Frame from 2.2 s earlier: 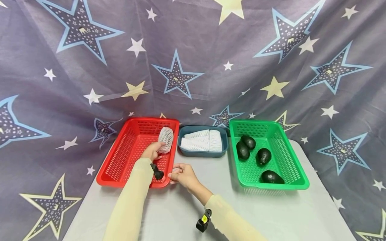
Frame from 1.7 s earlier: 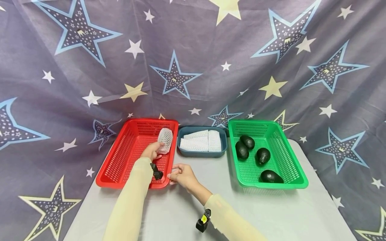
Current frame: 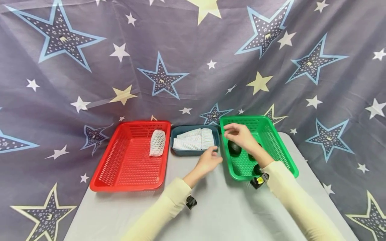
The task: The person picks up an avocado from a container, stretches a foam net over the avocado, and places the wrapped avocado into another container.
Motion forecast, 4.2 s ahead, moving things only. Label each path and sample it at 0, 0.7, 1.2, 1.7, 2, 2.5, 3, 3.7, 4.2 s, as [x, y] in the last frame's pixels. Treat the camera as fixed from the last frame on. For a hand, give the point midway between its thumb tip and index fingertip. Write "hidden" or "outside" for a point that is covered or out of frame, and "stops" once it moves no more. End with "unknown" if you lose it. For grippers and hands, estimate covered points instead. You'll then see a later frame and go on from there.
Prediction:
dark green avocado: [258, 170] [258, 170] [264, 171] [263, 171] [260, 169] [244, 145] [232, 137] [207, 138] [201, 141]
left hand: [214, 151] [223, 161] [222, 162] [223, 162] [223, 162] [224, 163] [218, 154] [198, 135] [192, 139]
right hand: [218, 132] [243, 160] [249, 169] [252, 170] [249, 168] [236, 145] [230, 134] [208, 135] [205, 139]

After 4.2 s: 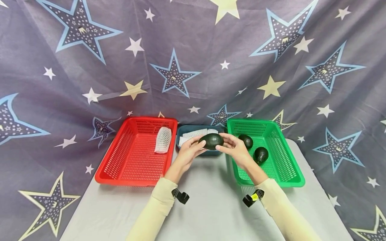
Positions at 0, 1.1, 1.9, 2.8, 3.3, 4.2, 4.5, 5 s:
dark green avocado: [211, 141] [204, 154] [202, 163] [202, 164] [202, 164] [201, 166] stops
left hand: [200, 139] [194, 151] [192, 160] stops
right hand: [213, 140] [205, 153] [203, 162] [203, 162] [203, 162] [198, 137] [196, 139] [194, 144]

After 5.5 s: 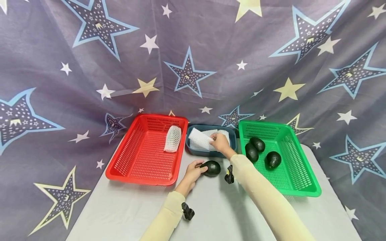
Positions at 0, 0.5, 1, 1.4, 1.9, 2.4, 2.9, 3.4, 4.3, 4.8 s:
white foam net sleeve: [201, 140] [209, 128] [212, 134] [214, 139] [216, 139] [210, 150] [212, 151] [214, 153] [220, 155] [220, 162]
left hand: [200, 163] [199, 145] [206, 142] [207, 145] [205, 143] [209, 151] [210, 155] [209, 153] [208, 151] [208, 157]
right hand: [205, 140] [210, 133] [212, 140] [214, 146] [215, 147] [212, 147] [214, 150] [214, 148] [219, 153] [219, 163]

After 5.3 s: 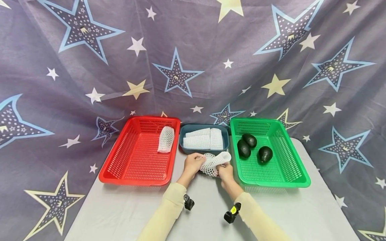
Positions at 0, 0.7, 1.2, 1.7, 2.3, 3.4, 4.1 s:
white foam net sleeve: [213, 163] [210, 165] [207, 164] [206, 161] [203, 163] stops
left hand: [200, 157] [196, 158] [194, 157] [194, 158] [191, 160] [193, 163] [192, 165]

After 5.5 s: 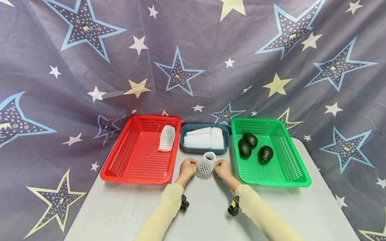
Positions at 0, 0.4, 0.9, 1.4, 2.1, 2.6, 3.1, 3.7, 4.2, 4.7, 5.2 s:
dark green avocado: [206, 169] [206, 168] [206, 166] [205, 164] [206, 155] [206, 151] [203, 148] [193, 140] [167, 126] [154, 129] [152, 133]
white foam net sleeve: [206, 165] [207, 165] [206, 163] [205, 161] [206, 152] [206, 148] [204, 145] [193, 137] [167, 122] [154, 127] [152, 131]
left hand: [192, 164] [197, 164] [197, 162] [197, 161] [198, 150] [197, 146] [195, 145] [187, 138] [163, 124] [152, 128] [151, 132]
right hand: [210, 167] [211, 167] [207, 160] [204, 160] [207, 151] [208, 147] [206, 146] [197, 143] [176, 158] [167, 161] [169, 160]

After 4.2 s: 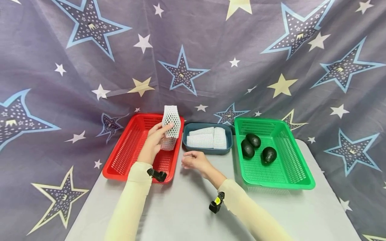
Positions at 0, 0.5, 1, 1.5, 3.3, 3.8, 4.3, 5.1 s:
dark green avocado: [171, 125] [157, 128] [156, 132] [158, 132] [156, 137] stops
white foam net sleeve: [171, 122] [157, 126] [155, 130] [158, 130] [156, 136] stops
left hand: [166, 123] [156, 127] [154, 131] [157, 132] [149, 142] [149, 141] unknown
right hand: [179, 157] [170, 160] [172, 160] [172, 160] [172, 160] [173, 160] [179, 150] [250, 120]

